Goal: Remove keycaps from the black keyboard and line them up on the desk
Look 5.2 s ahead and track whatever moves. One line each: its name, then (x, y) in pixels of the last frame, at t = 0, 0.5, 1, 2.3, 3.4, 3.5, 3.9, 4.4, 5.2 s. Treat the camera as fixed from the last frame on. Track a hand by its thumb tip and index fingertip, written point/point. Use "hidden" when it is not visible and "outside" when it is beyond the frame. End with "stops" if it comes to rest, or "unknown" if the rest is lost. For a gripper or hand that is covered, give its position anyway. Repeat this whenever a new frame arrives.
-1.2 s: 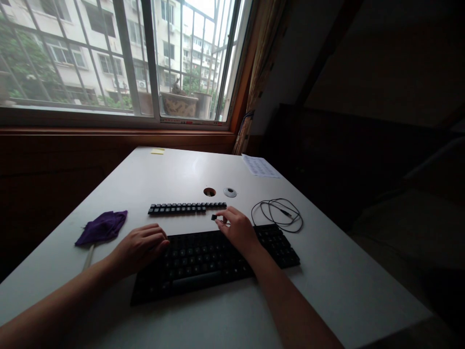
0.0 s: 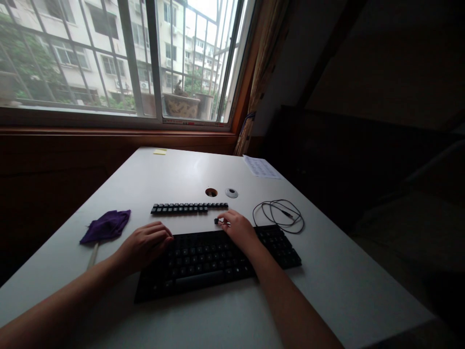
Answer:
black keycap: (217, 221) (216, 221) (214, 216) (213, 215) (212, 212) stops
thin metal keycap puller: (225, 224) (227, 224) (222, 227) (220, 225) (224, 212) (222, 210) stops
right hand: (222, 223)/(218, 220) (227, 223)/(218, 220) (223, 225)/(214, 216) (225, 225)/(211, 213) (221, 212)/(217, 210) (218, 213)/(215, 210) (215, 215)/(212, 210) (215, 214)/(212, 211) (216, 210)/(212, 208)

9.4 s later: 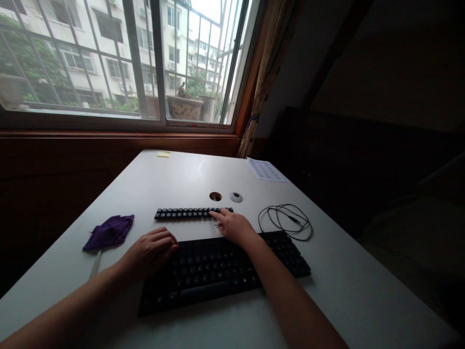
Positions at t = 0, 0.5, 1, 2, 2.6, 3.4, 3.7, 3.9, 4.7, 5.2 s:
thin metal keycap puller: (217, 225) (218, 226) (220, 225) (220, 224) (220, 224) (233, 205) (242, 211) (243, 219) (249, 226) (249, 226)
right hand: (221, 225)/(211, 212) (221, 225)/(211, 212) (222, 222)/(215, 212) (223, 222)/(215, 213) (224, 222)/(216, 213) (232, 205)/(228, 209) (239, 199)/(238, 210) (238, 207)/(241, 221) (242, 225)/(248, 237) (244, 221)/(240, 232)

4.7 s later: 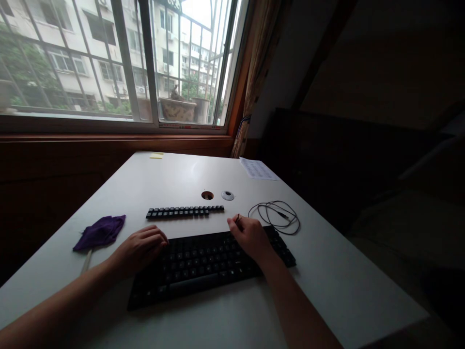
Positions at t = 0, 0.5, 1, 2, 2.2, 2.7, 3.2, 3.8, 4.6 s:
thin metal keycap puller: (236, 221) (237, 221) (239, 219) (237, 220) (236, 218) (234, 212) (237, 215) (210, 237) (205, 247)
left hand: (164, 242)/(167, 249) (164, 243)/(166, 249) (163, 243)/(166, 249) (164, 242)/(166, 249) (165, 243)/(166, 249) (165, 243)/(166, 249) (164, 243)/(166, 249) (166, 246)/(170, 249) (177, 256)/(182, 250)
right hand: (230, 220)/(236, 232) (231, 216)/(228, 228) (232, 215)/(230, 231) (225, 219)/(231, 233) (224, 218)/(229, 231) (224, 215)/(227, 227) (226, 217)/(229, 228) (212, 229)/(212, 237) (194, 256)/(189, 248)

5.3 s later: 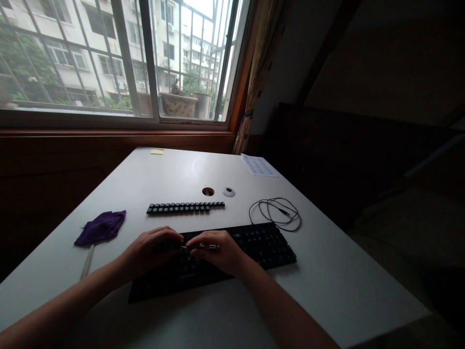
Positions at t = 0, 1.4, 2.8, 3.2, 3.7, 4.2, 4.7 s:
left hand: (175, 250)/(180, 242) (178, 250)/(182, 245) (173, 245)/(176, 229) (175, 252)/(180, 235) stops
right hand: (193, 256)/(187, 246) (192, 257)/(186, 249) (201, 243)/(193, 243) (186, 259)/(186, 250) stops

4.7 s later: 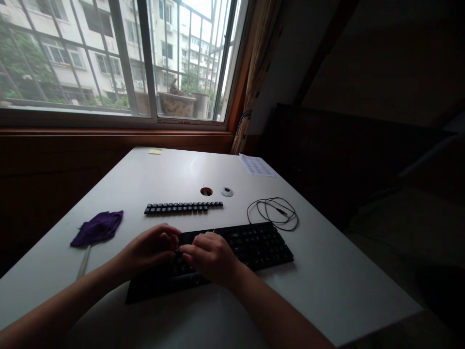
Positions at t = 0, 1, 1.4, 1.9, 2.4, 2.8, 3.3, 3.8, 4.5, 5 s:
black keycap: hidden (179, 246) (179, 247) (179, 246) (179, 248) (180, 251) (181, 250) (215, 213) (212, 211) (214, 210)
left hand: (173, 253)/(179, 236) (169, 247)/(177, 236) (173, 250)/(176, 249) (175, 250)/(177, 249) (174, 251)/(178, 250) (174, 253)/(178, 253) (175, 251)/(181, 251) (177, 254)/(184, 256) (178, 260)/(184, 265) (178, 261)/(185, 264)
right hand: (183, 256)/(182, 251) (185, 254)/(182, 249) (187, 252)/(183, 246) (185, 253)/(182, 246) (184, 255)/(182, 246) (182, 261)/(182, 246) (186, 255)/(184, 246) (217, 216)/(217, 211) (215, 213)/(213, 210) (218, 211)/(216, 209)

